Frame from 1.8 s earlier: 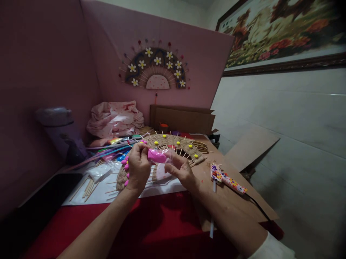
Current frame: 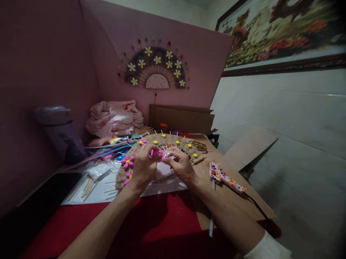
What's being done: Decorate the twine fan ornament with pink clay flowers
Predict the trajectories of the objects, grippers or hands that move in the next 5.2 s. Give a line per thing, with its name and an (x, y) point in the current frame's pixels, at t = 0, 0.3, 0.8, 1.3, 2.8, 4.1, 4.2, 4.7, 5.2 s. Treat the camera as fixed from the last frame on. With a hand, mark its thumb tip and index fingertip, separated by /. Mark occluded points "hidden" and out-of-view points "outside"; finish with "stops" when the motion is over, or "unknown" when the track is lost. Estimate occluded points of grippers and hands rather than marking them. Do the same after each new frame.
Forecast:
pink clay in clear plastic wrapper: (159, 154) (157, 157) (160, 154) (158, 157) (159, 149) (167, 149) stops
left hand: (158, 154)/(159, 153) (158, 155)/(156, 152) (163, 150)/(157, 149) (161, 154)/(154, 151) (151, 143)/(150, 146) (163, 155)/(162, 149) (166, 160)/(167, 154) (165, 160)/(169, 155) (159, 157)/(163, 155)
right hand: (161, 159)/(161, 159) (160, 162)/(158, 162) (165, 159)/(161, 157) (164, 162)/(159, 156) (167, 154)/(165, 156) (172, 150)/(171, 149) (173, 150)/(171, 149) (171, 153)/(172, 152) (169, 157)/(166, 157)

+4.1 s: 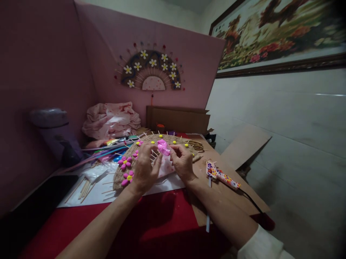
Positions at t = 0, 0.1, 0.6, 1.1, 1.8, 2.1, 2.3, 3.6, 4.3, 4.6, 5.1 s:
pink clay in clear plastic wrapper: (163, 148) (163, 148) (165, 150) (163, 150) (159, 153) (161, 154) (162, 155) (161, 156) (161, 160) (158, 160) (159, 162)
left hand: (160, 154)/(159, 148) (163, 159)/(163, 153) (162, 159)/(166, 154) (156, 157)/(160, 155) (159, 155)/(152, 151) (161, 157)/(157, 151) (162, 157)/(161, 153) (156, 152)/(158, 155) (158, 155)/(162, 156) (156, 153)/(158, 156) (155, 158)/(154, 163)
right hand: (169, 149)/(167, 148) (169, 150)/(168, 149) (168, 152)/(168, 152) (165, 156)/(163, 157) (164, 156)/(161, 154) (164, 152)/(162, 151) (165, 152)/(162, 152) (165, 155)/(161, 155) (164, 152)/(163, 159) (162, 155)/(161, 161) (163, 156)/(161, 159)

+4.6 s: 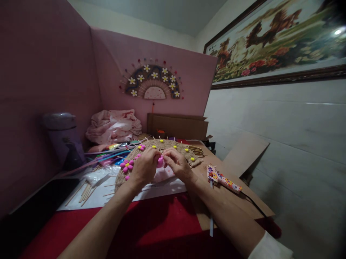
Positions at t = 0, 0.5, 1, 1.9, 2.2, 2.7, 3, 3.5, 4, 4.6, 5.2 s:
pink clay in clear plastic wrapper: (161, 162) (162, 164) (163, 163) (163, 164) (161, 166) (167, 161) (165, 162) (162, 164) (167, 157) (166, 154) (167, 160)
left hand: (158, 155)/(161, 158) (157, 160)/(157, 165) (162, 157)/(162, 160) (160, 157)/(161, 161) (162, 156)/(160, 160) (163, 157)/(164, 159) (164, 155)/(163, 161) (162, 154)/(160, 163) (167, 158)/(169, 153) (162, 153)/(166, 150) (165, 154)/(165, 159)
right hand: (165, 157)/(164, 162) (165, 158)/(164, 161) (165, 155)/(167, 161) (164, 156)/(166, 161) (163, 158)/(165, 164) (168, 153)/(168, 157) (167, 155)/(167, 159) (166, 156)/(166, 162) (171, 147)/(171, 152) (171, 153)/(170, 154) (169, 154)/(168, 156)

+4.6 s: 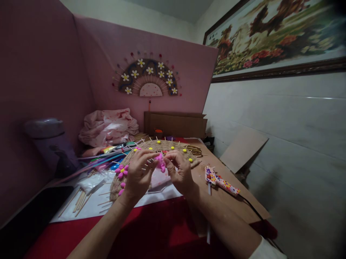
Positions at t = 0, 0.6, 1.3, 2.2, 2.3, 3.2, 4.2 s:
pink clay in clear plastic wrapper: (161, 163) (163, 168) (162, 167) (162, 168) (161, 168) (162, 165) (156, 158)
left hand: (158, 161)/(162, 158) (160, 162)/(161, 166) (161, 160)/(161, 165) (161, 162)/(161, 165) (162, 163)/(161, 164) (160, 161)/(161, 163) (153, 155)/(154, 157)
right hand: (166, 160)/(165, 162) (165, 161)/(163, 163) (164, 161)/(162, 163) (164, 161)/(161, 163) (164, 161)/(161, 162) (165, 161)/(164, 164) (165, 163)/(159, 158)

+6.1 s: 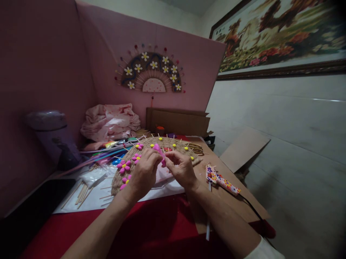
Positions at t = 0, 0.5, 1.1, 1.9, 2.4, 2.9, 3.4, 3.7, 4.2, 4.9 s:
left hand: (161, 159)/(164, 163) (164, 164)/(167, 167) (155, 156)/(158, 160) (152, 157)/(156, 160) (156, 156)/(157, 161) (158, 158)/(160, 156) (163, 161)/(159, 156) (160, 160)/(157, 157) (160, 160)/(156, 156) (160, 158)/(159, 153)

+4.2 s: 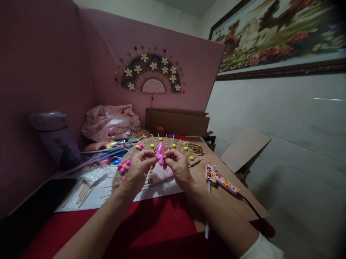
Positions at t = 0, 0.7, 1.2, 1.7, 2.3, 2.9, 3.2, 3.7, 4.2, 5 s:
pink clay in clear plastic wrapper: (160, 154) (162, 154) (161, 156) (161, 158) (159, 158) (158, 159) (159, 160) (161, 163) stops
left hand: (159, 159)/(155, 155) (159, 157)/(158, 152) (159, 158)/(159, 153) (155, 160)/(159, 162) (160, 158)/(159, 153) (159, 160)/(161, 157) (158, 162)/(163, 154) (158, 162)/(165, 159) (157, 164)/(161, 166) (156, 163)/(159, 162)

